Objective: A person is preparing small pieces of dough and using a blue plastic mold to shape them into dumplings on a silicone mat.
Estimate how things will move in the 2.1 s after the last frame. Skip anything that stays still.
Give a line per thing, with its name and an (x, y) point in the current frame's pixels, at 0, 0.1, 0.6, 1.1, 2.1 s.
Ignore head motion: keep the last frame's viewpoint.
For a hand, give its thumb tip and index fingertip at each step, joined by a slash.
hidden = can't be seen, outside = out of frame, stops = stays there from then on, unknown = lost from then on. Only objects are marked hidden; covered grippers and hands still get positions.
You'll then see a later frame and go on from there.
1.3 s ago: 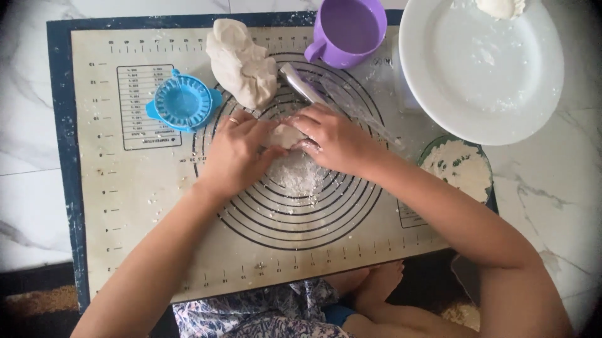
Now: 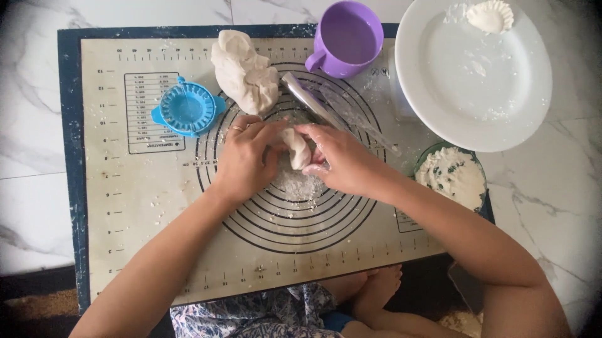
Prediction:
small piece of white dough: (296, 148) (295, 150) (303, 141) (336, 148) (335, 138)
left hand: (283, 145)/(286, 126) (283, 149)/(283, 120) (253, 135)/(226, 93) (252, 134)/(236, 97) (258, 129)/(245, 95)
right hand: (310, 172)/(299, 130) (306, 172)/(297, 126) (293, 158)/(282, 127) (351, 84)/(334, 137) (347, 81)/(345, 133)

